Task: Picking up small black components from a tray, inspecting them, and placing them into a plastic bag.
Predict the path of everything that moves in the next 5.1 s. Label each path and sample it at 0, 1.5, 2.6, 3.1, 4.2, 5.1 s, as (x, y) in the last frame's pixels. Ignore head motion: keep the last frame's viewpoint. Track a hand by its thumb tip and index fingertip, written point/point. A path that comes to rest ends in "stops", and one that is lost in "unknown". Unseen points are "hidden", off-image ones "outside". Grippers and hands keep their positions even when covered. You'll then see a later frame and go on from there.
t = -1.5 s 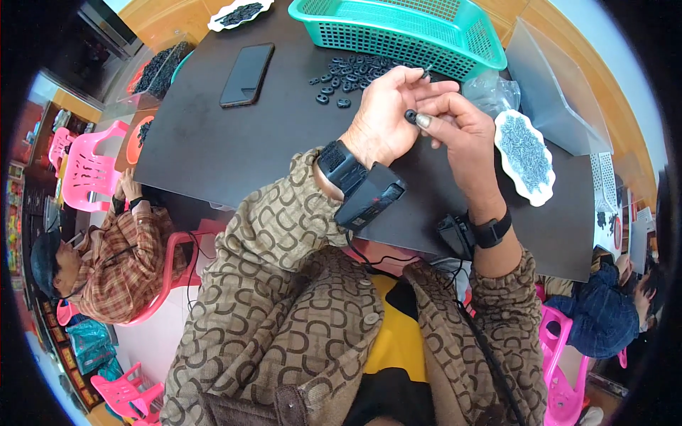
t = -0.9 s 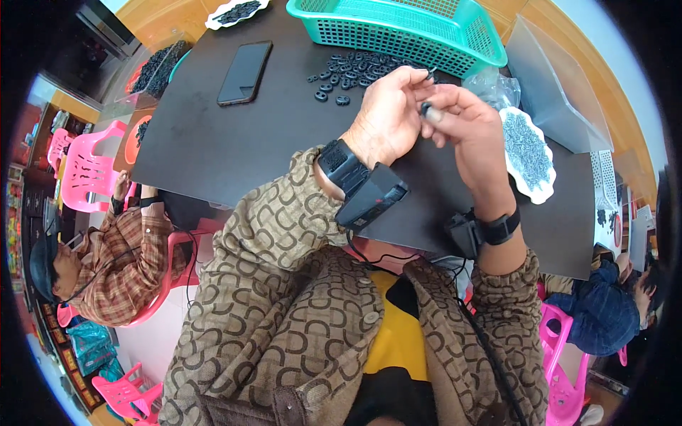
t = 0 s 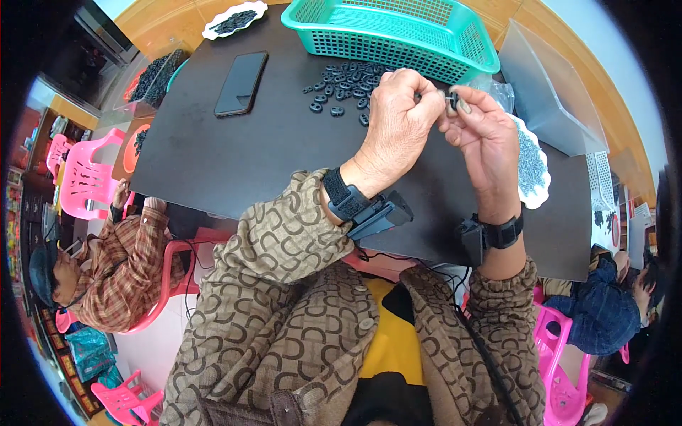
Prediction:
black oval plastic housing: (453, 100) (457, 97) (473, 100) (481, 106) (493, 113) (495, 114)
left hand: (430, 106)/(427, 117) (439, 104)/(443, 119) (452, 105)/(458, 111) (461, 106)/(475, 119) (484, 122)/(493, 108) (493, 142)/(492, 109)
right hand: (462, 113)/(449, 100) (459, 116)/(455, 98) (461, 126)/(469, 96) (469, 128)/(485, 109) (500, 120)/(484, 121) (508, 124)/(491, 128)

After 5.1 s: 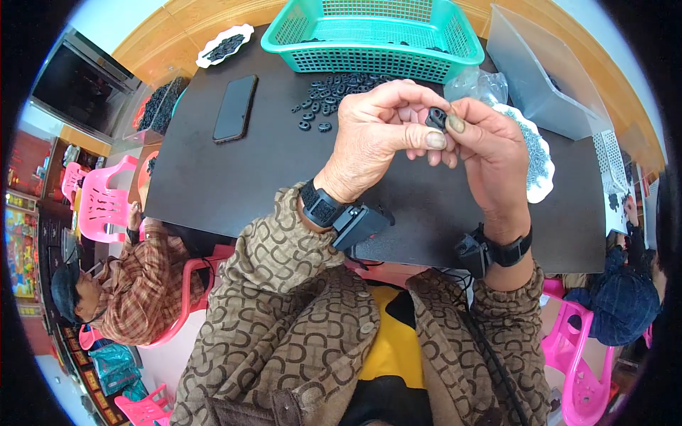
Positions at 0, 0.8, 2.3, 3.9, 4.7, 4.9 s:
black oval plastic housing: (436, 118) (439, 118) (594, 79) hidden hidden hidden
tiny metal spring: hidden hidden hidden hidden (511, 122) (526, 107)
left hand: (436, 148)/(434, 113) (442, 149)/(442, 117) (376, 124)/(358, 124) (363, 164)/(359, 155) (434, 177)/(434, 170) (454, 162)/(457, 154)
right hand: (451, 126)/(434, 134) (453, 126)/(434, 135) (591, 99)/(585, 100) (510, 159)/(506, 153) (516, 136)/(510, 131) (534, 122)/(526, 112)

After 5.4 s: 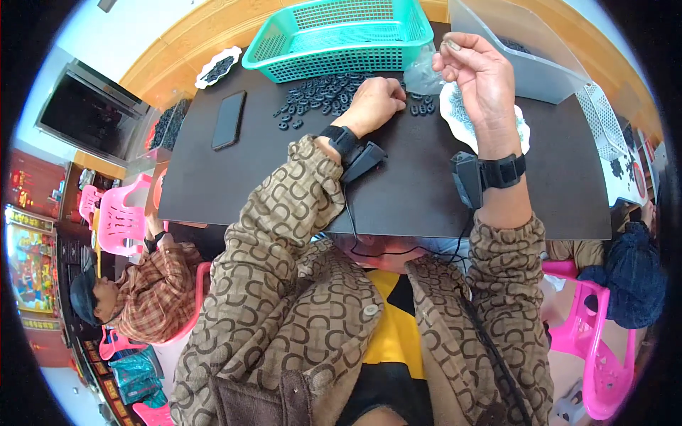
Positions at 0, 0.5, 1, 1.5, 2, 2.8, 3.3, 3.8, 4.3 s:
tiny metal spring: (443, 43) (418, 46) (407, 44) (387, 44) (351, 69) (343, 71) (338, 69) (342, 63) (329, 69)
left hand: (398, 119)/(397, 111) (392, 122)/(388, 116) (383, 114)/(385, 113) (375, 113)/(377, 110) (328, 80)/(335, 86) (334, 82)/(341, 85) (325, 79)/(336, 73) (318, 76)/(329, 66) (315, 74)/(323, 73)
right hand: (453, 54)/(441, 48) (427, 57)/(418, 54) (414, 56)/(407, 53) (398, 57)/(391, 54) (357, 80)/(354, 73) (351, 84)/(348, 78) (341, 80)/(341, 76) (349, 73)/(346, 67) (334, 80)/(329, 77)

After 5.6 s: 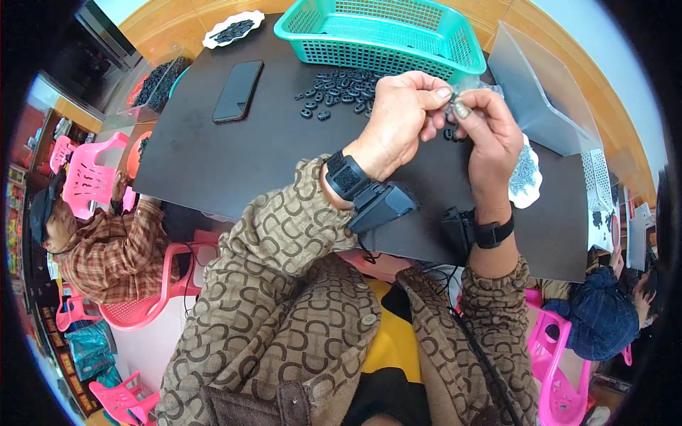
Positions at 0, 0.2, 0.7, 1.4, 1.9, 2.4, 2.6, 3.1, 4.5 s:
tiny metal spring: (455, 100) (462, 100) (468, 97) hidden hidden hidden hidden hidden (398, 82)
small black plastic plunger: (453, 97) (461, 96) (462, 99) (475, 91) (463, 90) (415, 101) (395, 111) hidden (402, 80)
left hand: (442, 99)/(443, 103) (448, 102)/(451, 104) (449, 96)/(452, 101) (465, 99)/(466, 100) (456, 99)/(457, 100) (407, 110)/(409, 112) (387, 122)/(389, 128) (141, 111)/(144, 115) (381, 89)/(391, 91)
right hand: (461, 116)/(457, 111) (465, 115)/(460, 111) (476, 110)/(472, 104) (482, 107)/(478, 102) (470, 109)/(468, 103) (431, 114)/(427, 111) (409, 129)/(406, 128) (256, 145)/(257, 138) (419, 100)/(414, 88)

